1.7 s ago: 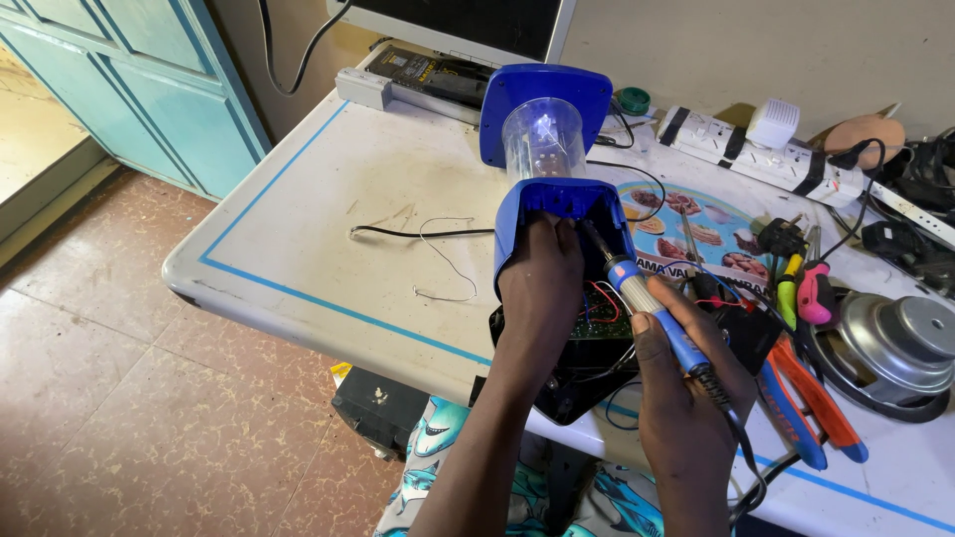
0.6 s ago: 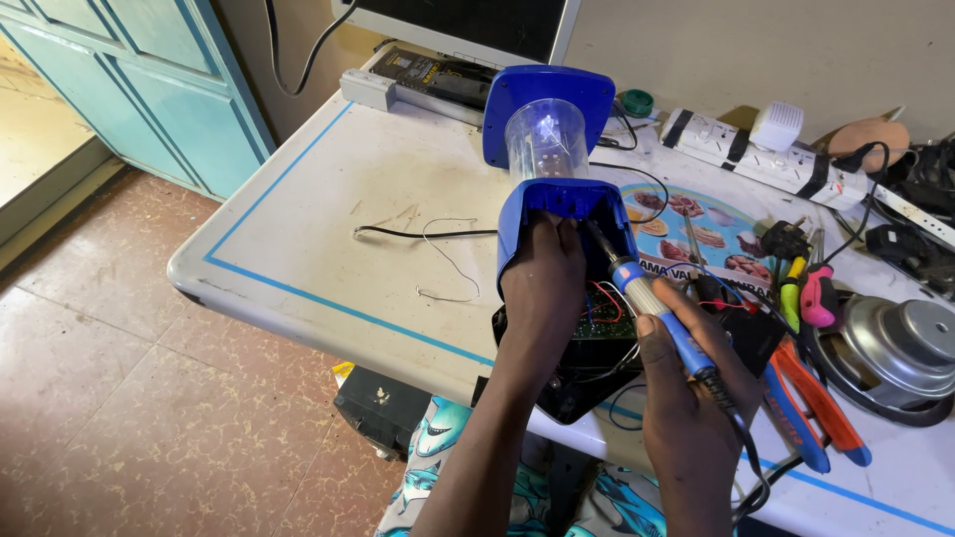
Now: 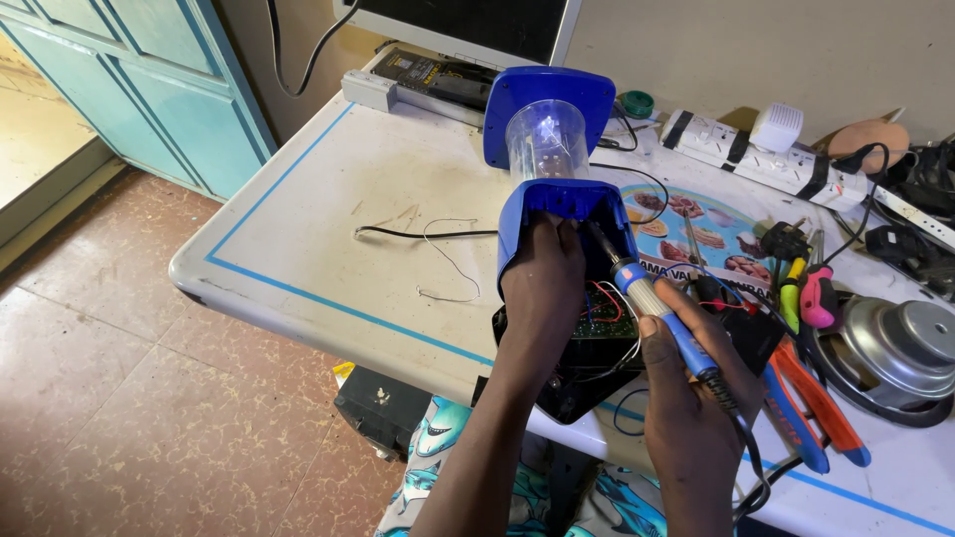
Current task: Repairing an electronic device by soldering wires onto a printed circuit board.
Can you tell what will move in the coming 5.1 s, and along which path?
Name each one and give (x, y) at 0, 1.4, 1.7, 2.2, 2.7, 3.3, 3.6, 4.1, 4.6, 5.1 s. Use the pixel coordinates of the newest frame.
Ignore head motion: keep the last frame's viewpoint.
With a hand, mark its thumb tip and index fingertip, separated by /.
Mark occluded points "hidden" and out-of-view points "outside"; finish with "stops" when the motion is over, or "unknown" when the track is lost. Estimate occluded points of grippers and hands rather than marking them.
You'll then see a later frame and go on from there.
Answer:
blue and grey soldering iron: (651, 303) (677, 317) (683, 319) (690, 322) (692, 321) (696, 322) (700, 322) (706, 327) (728, 329) (728, 329)
thin red wire: (609, 295) (605, 300) (605, 300) (605, 302) (592, 306) (592, 309) (592, 312) (604, 319) (596, 316) (595, 314)
left hand: (566, 227)/(561, 233) (568, 230)/(562, 235) (569, 227)/(566, 236) (573, 228)/(572, 232) (573, 223)/(571, 235) (564, 263)/(576, 240) (572, 310)/(589, 262) (579, 300)/(593, 290) (573, 293)/(583, 291) (564, 292)/(581, 286)
right hand: (647, 320)/(664, 284) (684, 336)/(691, 301) (692, 337)/(698, 304) (700, 340)/(710, 307) (703, 340)/(712, 306) (709, 341)/(718, 307) (712, 341)/(727, 307) (722, 347)/(732, 310) (748, 352)/(758, 316) (749, 354)/(759, 318)

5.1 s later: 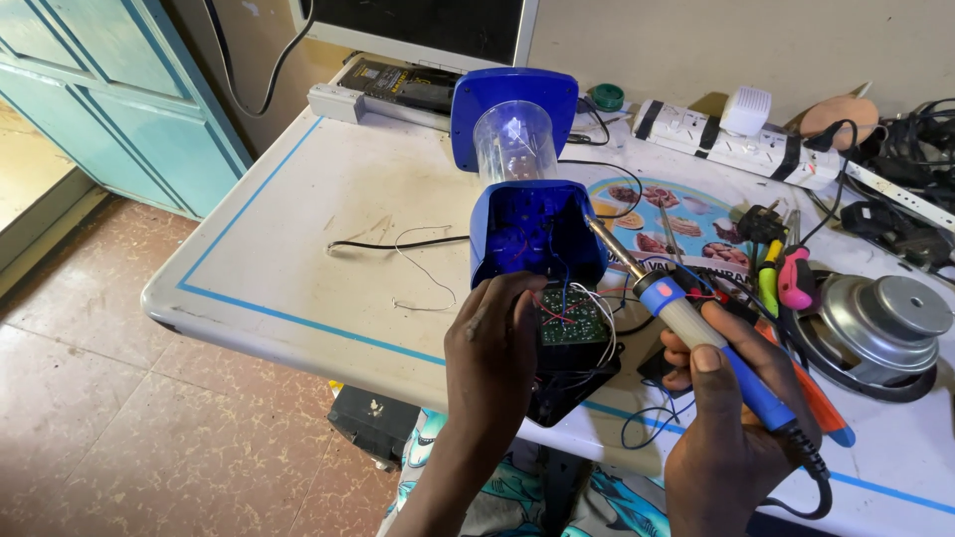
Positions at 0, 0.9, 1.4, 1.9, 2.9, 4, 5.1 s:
blue and grey soldering iron: (686, 321) (681, 297) (639, 275) (604, 266) (649, 310) (638, 310) (637, 305)
thin red wire: (558, 315) (610, 356) (563, 342) (548, 325) (525, 257) (528, 276) (540, 301)
left hand: (525, 295)/(542, 287) (578, 355)/(597, 346) (559, 345)/(551, 325) (533, 328)/(530, 327) (506, 266)/(510, 272) (515, 279)/(512, 284) (514, 244)/(505, 239)
right hand: (706, 345)/(718, 307) (633, 350)/(690, 319) (585, 313)/(646, 300) (565, 306)/(607, 284) (671, 340)/(664, 312) (657, 334)/(648, 308) (637, 333)/(644, 307)

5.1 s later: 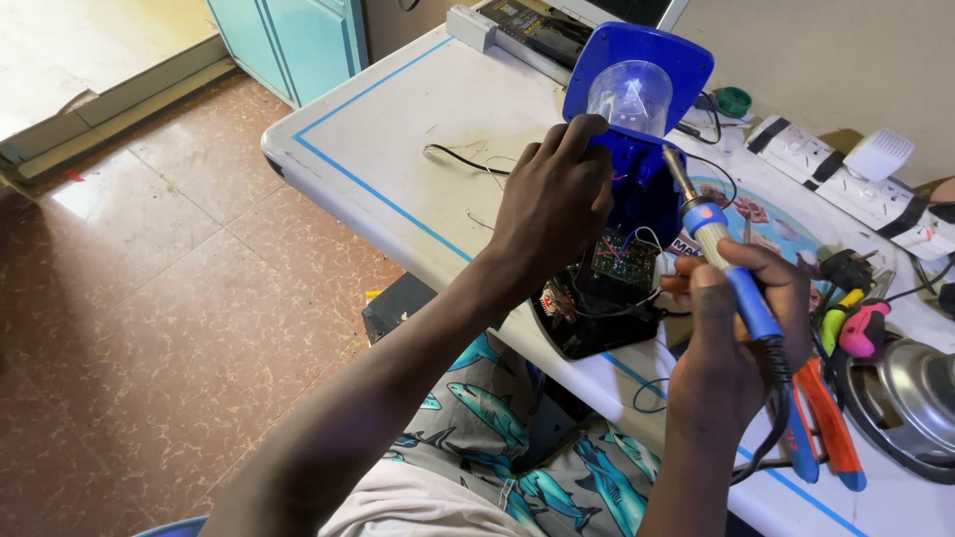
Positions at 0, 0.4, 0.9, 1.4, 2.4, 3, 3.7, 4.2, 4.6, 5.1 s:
blue and grey soldering iron: (718, 248) (679, 249) (684, 259) (689, 245) (670, 243) (677, 241) (671, 228) stops
thin red wire: (612, 243) (601, 232) (609, 224) (601, 224) (602, 238) (609, 236) hidden hidden hidden hidden
left hand: (609, 181)/(601, 173) (601, 176)/(600, 172) (617, 159)/(617, 158) (591, 177)/(588, 175) (600, 180)/(587, 181) (597, 181)/(583, 175) (588, 169)/(579, 187) (592, 178)/(589, 175) (593, 173)/(592, 172) (596, 172)/(597, 169)
right hand: (708, 272)/(723, 253) (623, 314)/(672, 260) (627, 292)/(692, 272) (630, 282)/(692, 259) (683, 252)/(684, 237) (699, 249)/(695, 236) (683, 235)/(686, 214) (675, 229)/(678, 213) (676, 228)/(678, 212) (686, 227)/(686, 212)

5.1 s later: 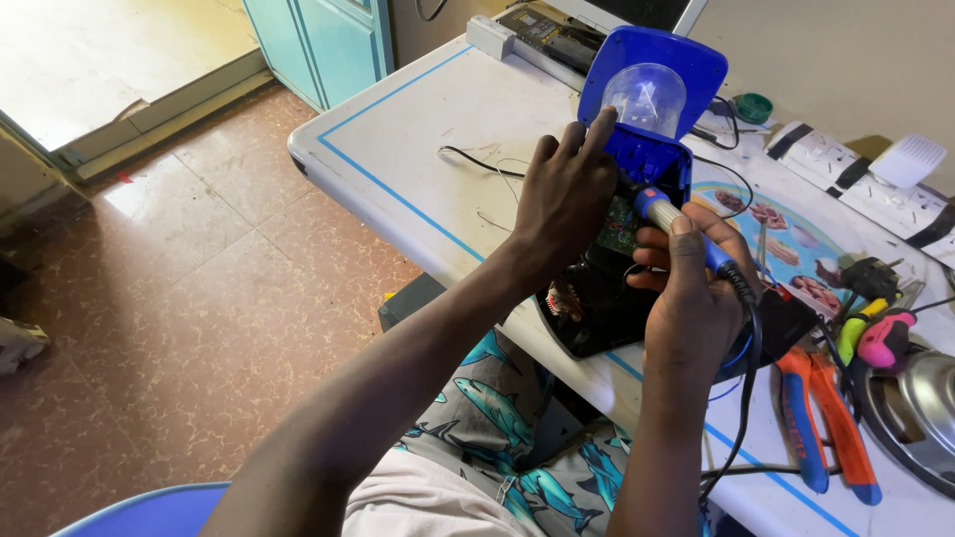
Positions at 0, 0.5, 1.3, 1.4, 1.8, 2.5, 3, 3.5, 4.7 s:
right hand: (683, 220)/(686, 208) (687, 219)/(688, 208) (700, 222)/(699, 213) (699, 224)/(697, 215) (704, 225)/(701, 215) (697, 218)/(693, 208) (700, 219)/(695, 208) stops

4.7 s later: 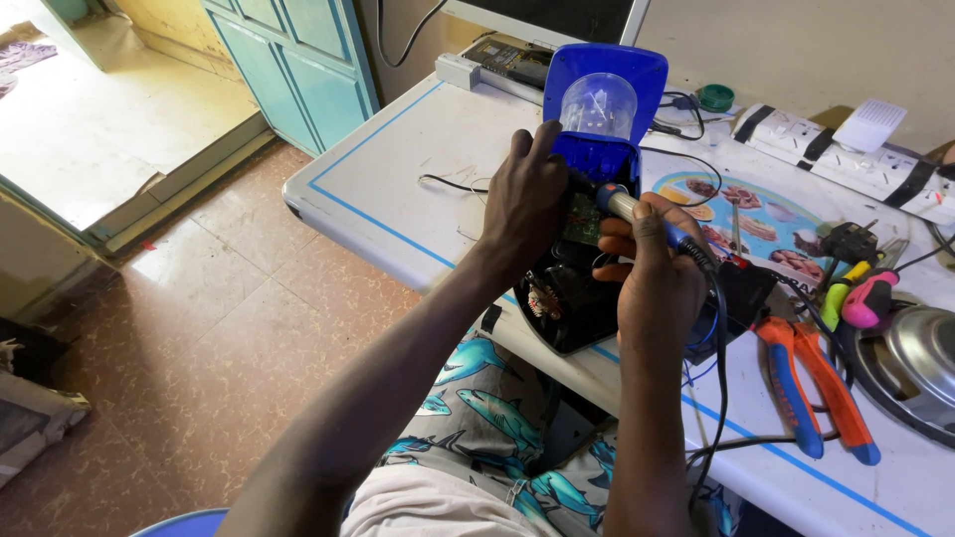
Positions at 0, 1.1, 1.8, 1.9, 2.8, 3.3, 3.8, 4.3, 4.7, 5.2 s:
blue and grey soldering iron: (630, 209) (696, 227) (691, 225) (694, 225) (702, 225) (700, 227) (699, 225) (700, 226) (707, 229) (718, 221)
left hand: (566, 176)/(554, 171) (559, 179)/(553, 182) (555, 182)/(552, 184) (557, 178)/(552, 184) (563, 178)/(552, 180) (560, 178)/(554, 178) (563, 183)/(554, 180) (557, 185)/(564, 161) (532, 178)/(533, 155) (566, 189)/(591, 178)
right hand: (641, 207)/(642, 199) (723, 241)/(717, 221) (722, 242)/(713, 219) (723, 244)/(714, 219) (732, 240)/(725, 222) (733, 244)/(724, 223) (731, 244)/(724, 224) (730, 243)/(723, 223) (735, 245)/(741, 229) (740, 232)/(749, 221)

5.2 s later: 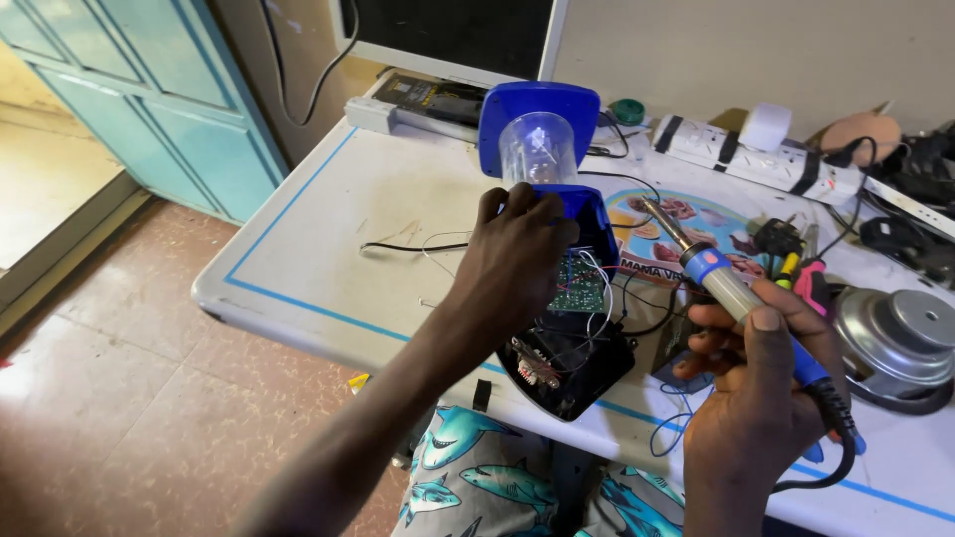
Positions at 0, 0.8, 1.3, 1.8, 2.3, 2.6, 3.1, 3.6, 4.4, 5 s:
blue and grey soldering iron: (733, 292) (714, 290) (707, 291) (689, 288) (687, 279) (663, 275) (640, 245) (635, 260) (632, 269) (626, 276)
thin blue wire: hidden hidden (546, 255) (546, 255) (562, 284) (572, 285) (592, 287) (583, 290) (558, 326) (506, 273)
left hand: (543, 256)/(567, 240) (537, 259)/(547, 253) (562, 318)/(571, 298) (564, 307)/(528, 236) (577, 301)/(562, 292) (566, 277)/(586, 270) (579, 298)/(580, 300) (568, 299)/(578, 297) (539, 325)/(544, 315) (403, 316)/(419, 275)
right hand: (768, 311)/(758, 285) (749, 308)/(743, 281) (743, 312)/(737, 285) (720, 308)/(713, 280) (712, 309)/(710, 280) (676, 303)/(689, 273) (595, 290)/(654, 250) (599, 292)/(645, 258) (602, 308)/(653, 265) (622, 313)/(650, 275)

